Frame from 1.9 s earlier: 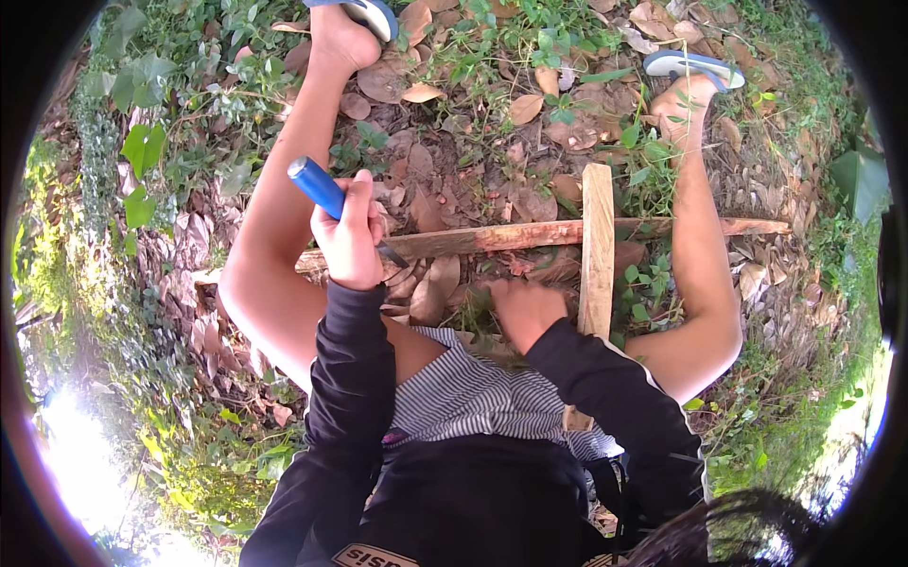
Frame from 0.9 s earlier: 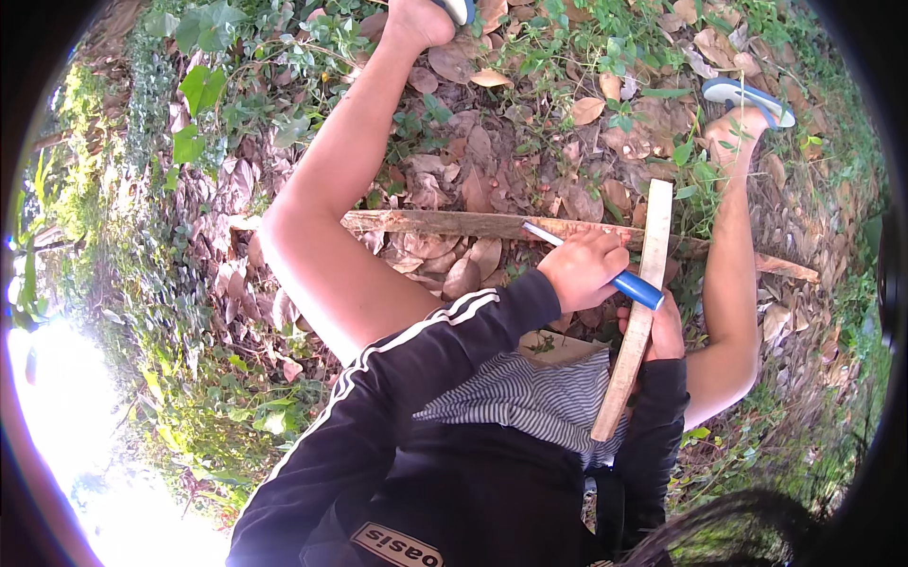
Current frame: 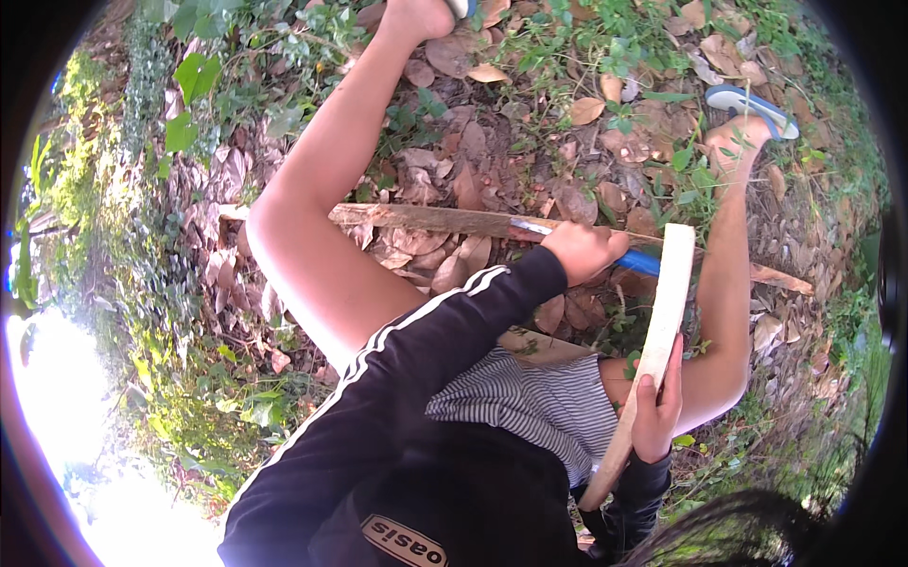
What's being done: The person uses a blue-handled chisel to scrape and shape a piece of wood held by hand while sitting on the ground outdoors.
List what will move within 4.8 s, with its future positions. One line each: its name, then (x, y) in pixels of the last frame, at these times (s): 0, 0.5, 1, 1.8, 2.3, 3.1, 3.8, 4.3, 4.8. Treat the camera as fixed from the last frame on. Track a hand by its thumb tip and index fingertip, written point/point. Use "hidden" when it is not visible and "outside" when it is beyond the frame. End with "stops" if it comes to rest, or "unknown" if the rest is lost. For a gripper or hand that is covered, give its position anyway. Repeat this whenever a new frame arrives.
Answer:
blue-handled chisel: (593, 247) (582, 247) (455, 196) (451, 201) (457, 199) (467, 196) (589, 274) (600, 255) (591, 249)
pale wooden plank: (654, 366) (651, 374) (648, 344) (556, 232) (547, 259) (663, 298) (696, 332) (705, 375) (651, 379)
left hand: (610, 257)/(611, 243) (604, 261)/(607, 244) (493, 192)/(469, 200) (497, 191)/(489, 184) (475, 173)/(480, 175) (507, 197)/(486, 205) (605, 286)/(606, 277) (615, 264)/(618, 245) (609, 262)/(606, 245)
right hand: (649, 376)/(682, 336) (652, 378)/(675, 342) (656, 352)/(673, 313) (594, 352)/(594, 303) (597, 340)/(573, 275) (670, 334)/(683, 273) (699, 357)/(716, 311) (693, 392)/(722, 371) (648, 388)/(672, 362)

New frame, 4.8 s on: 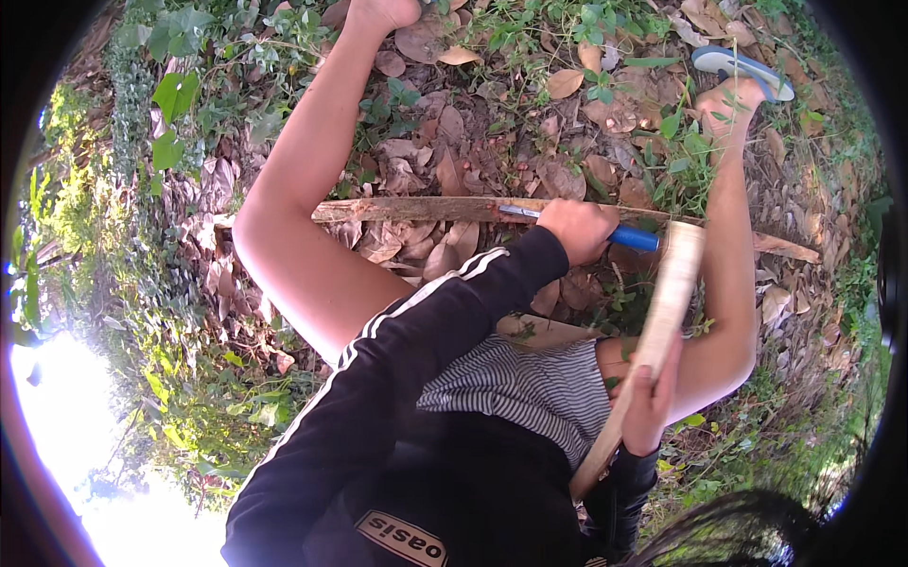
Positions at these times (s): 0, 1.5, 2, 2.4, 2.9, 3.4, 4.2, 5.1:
blue-handled chisel: (582, 227) (562, 272) (549, 237) (455, 193) (462, 189) (521, 220) (572, 252) (572, 226)
pale wooden plank: (653, 359) (641, 353) (677, 382) (648, 364) (635, 362) (635, 352) (650, 356) (646, 366)
left hand: (602, 239)/(597, 221) (573, 292)/(573, 278) (563, 256)/(562, 239) (488, 198)/(479, 183) (489, 198)/(482, 187) (556, 235)/(552, 205) (597, 275)/(594, 254) (594, 237)/(592, 220)
right hand: (649, 369)/(675, 339) (643, 344)/(664, 314) (672, 386)/(702, 355) (648, 370)/(676, 336) (636, 363)/(659, 330) (633, 355)/(657, 320) (650, 355)/(676, 322) (663, 357)/(671, 323)

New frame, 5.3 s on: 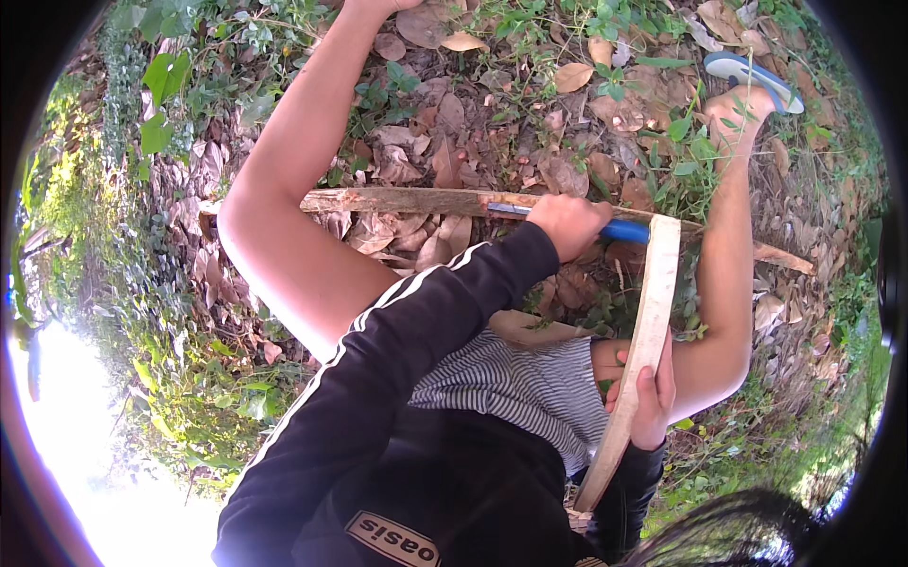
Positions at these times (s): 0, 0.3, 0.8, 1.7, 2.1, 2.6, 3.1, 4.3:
blue-handled chisel: (573, 221) (564, 223) (421, 173) (435, 192) (442, 192) (420, 209) (401, 224) (577, 244)
pale wooden plank: (643, 364) (654, 360) (656, 347) (640, 339) (644, 248) (520, 270) (695, 295) (682, 326)
left hand: (593, 234)/(593, 216) (587, 234)/(584, 220) (454, 163)/(431, 179) (472, 186)/(451, 195) (474, 195)/(463, 190) (456, 182)/(460, 172) (393, 201)/(399, 212) (590, 248)/(594, 234)
right hand: (666, 361)/(678, 328) (675, 356)/(675, 325) (679, 341)/(677, 308) (650, 341)/(662, 301) (613, 384)/(689, 312) (558, 357)/(557, 293) (710, 298)/(717, 259) (684, 336)/(706, 296)

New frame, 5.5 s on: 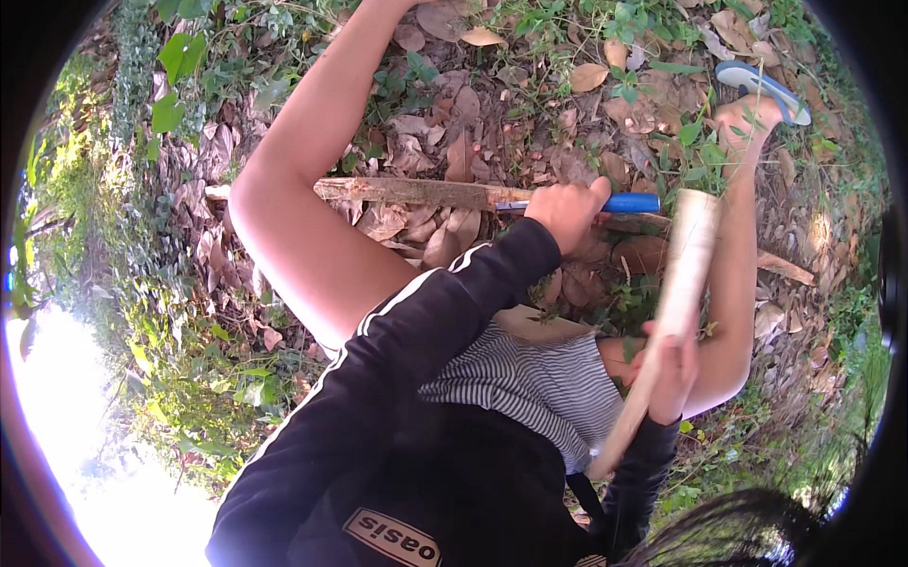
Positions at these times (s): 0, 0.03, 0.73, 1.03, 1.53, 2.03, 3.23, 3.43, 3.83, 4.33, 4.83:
blue-handled chisel: (579, 206) (575, 205) (449, 183) (420, 211) (436, 200) (441, 204) (414, 189) (421, 189) (433, 191) (449, 183) (463, 177)
pale wooden plank: (670, 330) (653, 341) (652, 322) (656, 321) (652, 320) (586, 219) (633, 268) (627, 257) (657, 240) (505, 257) (679, 254)
left hand: (595, 217)/(585, 197) (594, 217)/(584, 196) (491, 173)/(466, 185) (461, 189)/(442, 207) (472, 188)/(457, 205) (471, 198)/(475, 189) (445, 180)/(430, 201) (457, 180)/(440, 198) (473, 188)/(453, 202) (447, 179)/(472, 186) (488, 193)/(482, 172)
right hand: (669, 341)/(683, 307) (660, 341)/(672, 304) (662, 326)/(674, 289) (667, 323)/(682, 290) (661, 326)/(675, 288) (602, 398)/(670, 321) (643, 273)/(658, 230) (633, 278)/(650, 225) (644, 334)/(680, 246) (551, 342)/(533, 285) (685, 255)/(706, 210)

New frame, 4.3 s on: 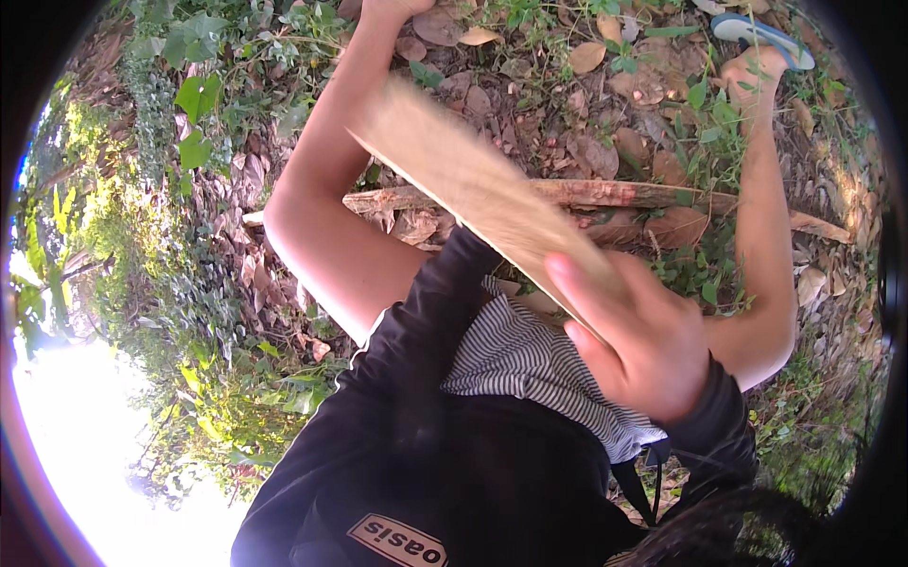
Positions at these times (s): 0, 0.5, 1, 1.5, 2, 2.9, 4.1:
blue-handled chisel: (476, 178) (490, 171) (508, 193) (612, 188) (647, 229) (654, 230) (523, 172)
pale wooden plank: (525, 234) (706, 219) (735, 228) (762, 270) (775, 313) (773, 309) (744, 309)
long branch with bark: (556, 191) (556, 191) (591, 189) (571, 171) stops
left hand: (470, 172)/(494, 176) (516, 185)/(507, 165) (528, 207)/(537, 179) (657, 211)/(643, 173) (669, 235)/(675, 210) (679, 254)/(675, 233) (561, 179)/(547, 174)
right hand: (582, 317)/(551, 256) (711, 218)/(728, 171) (743, 227)/(755, 187) (775, 278)/(791, 240) (781, 339)/(795, 298) (767, 329)/(793, 293) (756, 317)/(763, 280)

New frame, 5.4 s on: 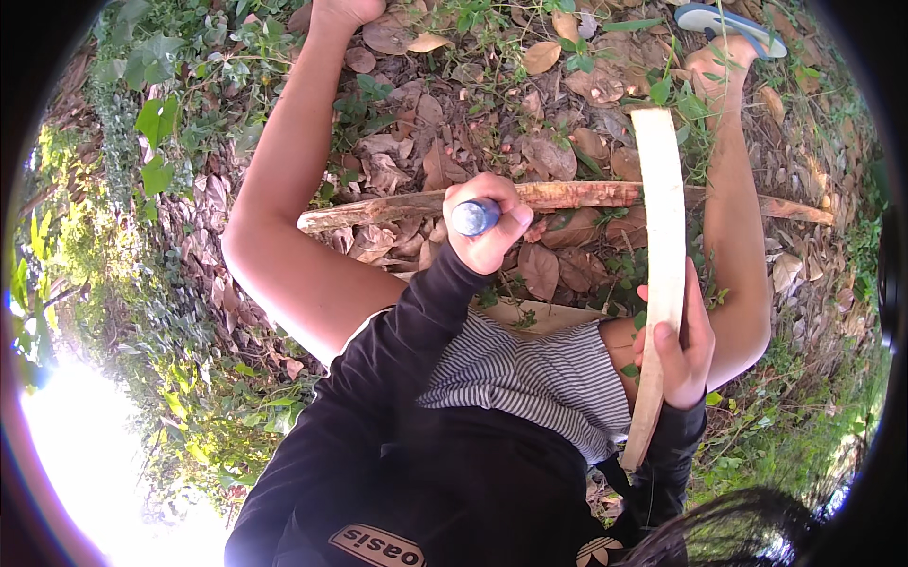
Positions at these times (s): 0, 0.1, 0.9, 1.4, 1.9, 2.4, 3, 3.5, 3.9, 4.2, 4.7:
blue-handled chisel: (482, 215) (491, 220) (429, 191) (444, 190) (440, 184) (477, 204) (427, 192) (432, 179) (455, 154) (477, 163) (471, 195)
pale wooden plank: (664, 288) (654, 262) (722, 269) (684, 251) (648, 239) (504, 297) (671, 254) (618, 279) (598, 268) (584, 271) (575, 275)
long branch with bark: (532, 196) (532, 196) (547, 200) (557, 199) stops
left hand: (523, 215)/(508, 212) (528, 219)/(515, 214) (349, 158)/(379, 179) (457, 175)/(455, 187) (450, 170)/(452, 181) (507, 191)/(492, 208) (377, 156)/(398, 180) (446, 163)/(434, 168) (487, 152)/(473, 149) (507, 158)/(496, 156) (494, 196)/(490, 191)
right hand: (663, 322)/(681, 264) (641, 373)/(693, 292) (729, 315)/(736, 240) (679, 341)/(700, 257) (646, 346)/(679, 250) (588, 353)/(566, 327) (665, 308)/(685, 235) (611, 294)/(632, 234) (587, 270)/(619, 224) (573, 254)/(596, 210) (569, 261)/(578, 231)

